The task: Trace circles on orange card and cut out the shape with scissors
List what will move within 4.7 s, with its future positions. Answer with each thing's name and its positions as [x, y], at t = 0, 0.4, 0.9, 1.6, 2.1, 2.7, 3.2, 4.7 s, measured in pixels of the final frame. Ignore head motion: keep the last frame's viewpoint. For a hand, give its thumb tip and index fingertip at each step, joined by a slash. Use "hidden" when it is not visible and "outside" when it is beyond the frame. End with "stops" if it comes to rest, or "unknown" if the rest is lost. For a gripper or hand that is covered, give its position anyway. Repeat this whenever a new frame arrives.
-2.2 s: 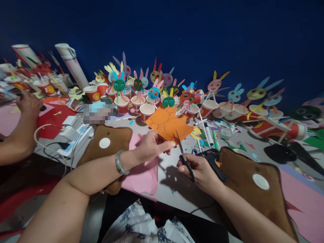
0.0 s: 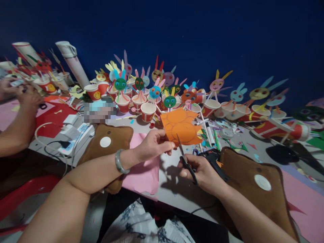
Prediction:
orange card with traced circles: [181, 127] [180, 128] [180, 128] [181, 130] [180, 132] [181, 132] [182, 130] [189, 131]
left hand: [177, 146]/[177, 143] [178, 148]/[178, 144] [177, 149]/[176, 146] [176, 150]/[178, 147] [175, 149]/[176, 147] [177, 150]/[176, 147] [181, 146]/[176, 143] [180, 144]/[171, 143]
right hand: [176, 172]/[181, 170] [180, 172]/[183, 172] [181, 172]/[186, 173] [182, 174]/[188, 174] [182, 174]/[189, 174] [182, 174]/[189, 174] [179, 172]/[186, 172] [179, 167]/[183, 171]

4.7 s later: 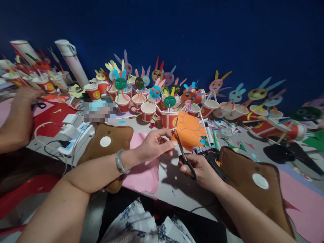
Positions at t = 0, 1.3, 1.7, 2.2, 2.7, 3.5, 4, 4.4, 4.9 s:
orange card with traced circles: [189, 130] [191, 130] [190, 130] [191, 132] [182, 128] [181, 127] [183, 128] [182, 130] [184, 131]
left hand: [181, 143]/[171, 142] [184, 146]/[171, 145] [184, 146]/[172, 146] [185, 147]/[173, 147] [172, 134]/[164, 135] [172, 136]/[162, 136] [173, 139]/[164, 138] [173, 141]/[165, 139] [172, 141]/[164, 138]
right hand: [179, 166]/[183, 170] [182, 169]/[182, 169] [182, 170]/[182, 170] [182, 171]/[182, 171] [178, 176]/[181, 174] [186, 176]/[190, 175] [188, 175]/[191, 175] [188, 174]/[191, 176] [187, 171]/[191, 177]

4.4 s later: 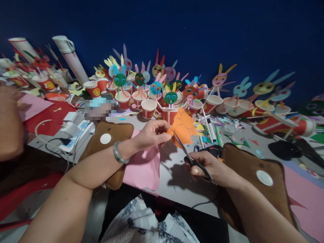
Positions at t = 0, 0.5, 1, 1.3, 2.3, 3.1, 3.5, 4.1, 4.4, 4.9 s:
orange card with traced circles: [184, 126] [186, 127] [186, 129] [186, 129] [186, 131] [186, 131] [187, 132] [182, 136] stops
left hand: [174, 137]/[166, 135] [173, 138]/[165, 135] [171, 138]/[162, 135] [171, 139]/[163, 135] [176, 143]/[166, 140] [175, 145]/[168, 141] [175, 146]/[167, 143] [173, 149]/[167, 146] [173, 150]/[166, 146] [171, 152]/[167, 149]
right hand: [189, 171]/[192, 173] [189, 168]/[193, 174] [188, 170]/[192, 176] [187, 171]/[192, 176] [191, 173]/[194, 175] [189, 170]/[200, 177] stops

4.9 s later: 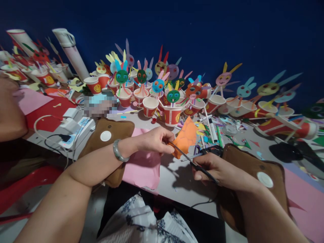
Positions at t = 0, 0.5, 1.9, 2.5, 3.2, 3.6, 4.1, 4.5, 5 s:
orange card with traced circles: [186, 137] [186, 139] [183, 142] [177, 149] [184, 153] [194, 135] [196, 135] [193, 137] [184, 144]
black-handled scissors: [193, 163] [193, 163] [192, 165] [190, 161] [205, 141] [222, 138] [226, 137] [227, 139] [221, 141]
small orange card circle: hidden hidden hidden hidden [176, 144] [168, 149] [161, 153] [161, 153] hidden
left hand: [173, 151]/[168, 148] [172, 152]/[168, 149] [167, 153]/[163, 148] [164, 150]/[163, 146] [176, 152]/[171, 146] [163, 147]/[164, 147] [159, 143]/[164, 143] [161, 143]/[164, 141] [181, 146]/[175, 142]
right hand: [190, 176]/[202, 179] [190, 175]/[202, 180] [187, 175]/[202, 181] [184, 170]/[198, 175] [189, 149]/[193, 147] [199, 141]/[209, 139] [201, 140]/[210, 138] [200, 141]/[209, 140] [196, 146]/[203, 142]

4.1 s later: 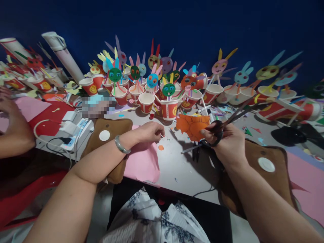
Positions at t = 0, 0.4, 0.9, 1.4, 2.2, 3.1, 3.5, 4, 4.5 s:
orange card with traced circles: [193, 126] [190, 128] [181, 136] [182, 138] [174, 123] [173, 120] [178, 125] [181, 125] [180, 137]
black-handled scissors: [223, 126] [224, 127] [217, 130] [219, 128] [223, 126] [215, 135] [214, 134] [220, 131] [220, 132]
left hand: [158, 138]/[163, 138] [160, 137]/[163, 136] [177, 138]/[172, 135] [176, 144]/[177, 139] [178, 131]/[172, 130] [173, 124]/[172, 126] [178, 130]/[178, 129] [173, 123]/[177, 126] [179, 143]/[180, 136]
right hand: [198, 131]/[208, 128] [197, 132]/[207, 130] [193, 137]/[200, 133] [195, 134]/[202, 131] [207, 128]/[202, 130] [191, 139]/[196, 136] [191, 137]/[198, 136] [197, 135]/[201, 132] [196, 136]/[201, 133]

